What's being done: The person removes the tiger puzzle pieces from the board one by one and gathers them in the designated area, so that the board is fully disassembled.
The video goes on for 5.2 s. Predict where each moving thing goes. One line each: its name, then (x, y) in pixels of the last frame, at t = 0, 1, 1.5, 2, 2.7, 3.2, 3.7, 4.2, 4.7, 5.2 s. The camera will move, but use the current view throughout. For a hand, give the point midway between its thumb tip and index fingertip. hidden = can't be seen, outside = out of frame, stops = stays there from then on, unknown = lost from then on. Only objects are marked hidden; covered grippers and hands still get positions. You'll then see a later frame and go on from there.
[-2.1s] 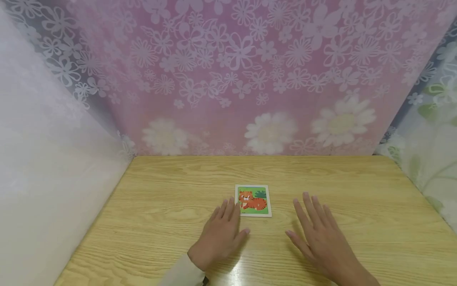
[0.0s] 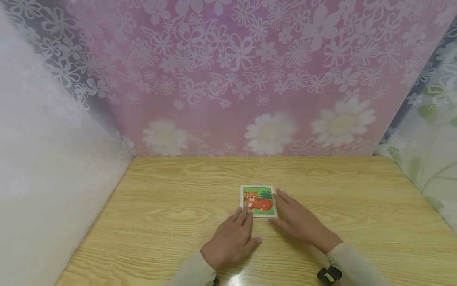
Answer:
white square tiger puzzle board: (258, 201) (259, 201) (259, 201) (259, 201) (259, 201) (258, 201) (259, 201) (260, 201) (273, 202) (278, 202)
green corner puzzle piece with tiger ear: (247, 191) (247, 191) (247, 191) (247, 191) (250, 191) (249, 191) (249, 190) (249, 190) (238, 189) (220, 189)
left hand: (260, 225) (253, 205) (251, 191) (252, 191) (252, 192) (252, 191) (252, 188) (251, 187) (240, 185) (222, 187)
right hand: (276, 205) (271, 203) (271, 203) (271, 203) (271, 203) (271, 202) (272, 203) (272, 203) (285, 205) (290, 205)

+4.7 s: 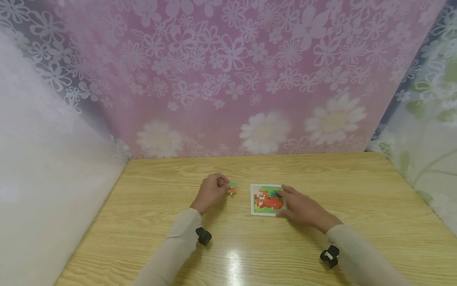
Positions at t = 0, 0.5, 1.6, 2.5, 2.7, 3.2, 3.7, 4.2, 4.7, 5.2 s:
green corner puzzle piece with tiger ear: (233, 188) (215, 190) (212, 192) stops
left hand: (235, 185) (218, 187) (214, 189) (214, 189) (215, 189) (215, 189) (241, 192) (264, 198) stops

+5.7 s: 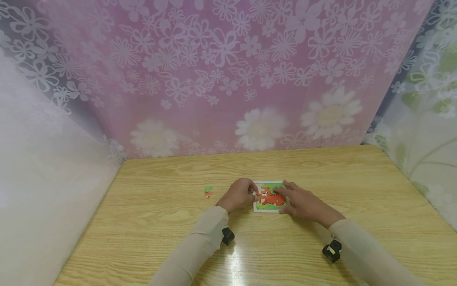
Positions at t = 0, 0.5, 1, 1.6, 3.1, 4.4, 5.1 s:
puzzle piece with tiger face: (261, 195) (261, 195) (261, 195) (262, 195) (262, 195) (243, 195) (216, 199)
left hand: (263, 196) (263, 196) (264, 196) (262, 193) (261, 192) (243, 191) (217, 196)

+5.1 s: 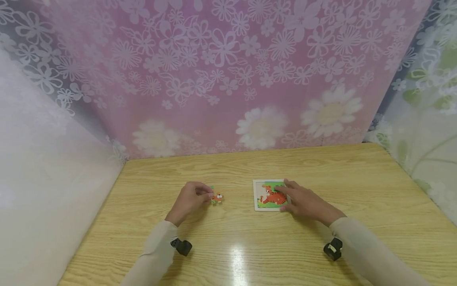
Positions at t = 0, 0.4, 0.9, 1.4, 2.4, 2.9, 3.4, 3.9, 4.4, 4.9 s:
left hand: (218, 195) (213, 197) (212, 198) (213, 198) (213, 197) (219, 196) (248, 197) (264, 202) stops

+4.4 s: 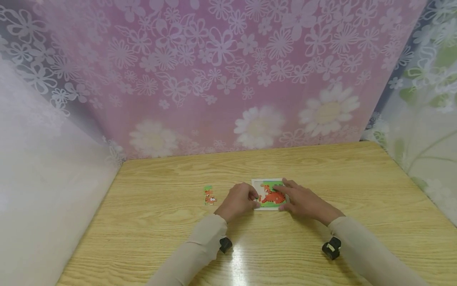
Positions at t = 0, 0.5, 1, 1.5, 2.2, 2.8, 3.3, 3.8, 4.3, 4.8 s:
green corner puzzle piece with tiger paws: (261, 203) (261, 203) (260, 202) (253, 201) (223, 204) (211, 207) (208, 208) stops
left hand: (263, 203) (263, 203) (263, 199) (254, 198) (226, 201) (214, 204) (210, 205) (211, 207) (212, 208) (213, 204)

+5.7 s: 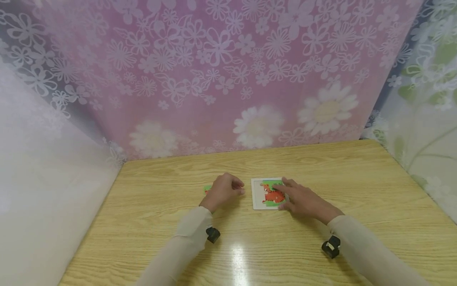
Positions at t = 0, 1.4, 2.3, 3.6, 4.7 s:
green edge puzzle piece with orange tip: (266, 184) (267, 183) (267, 183) (245, 175) (223, 187)
left hand: (249, 189) (268, 186) (267, 183) (243, 176) (221, 187)

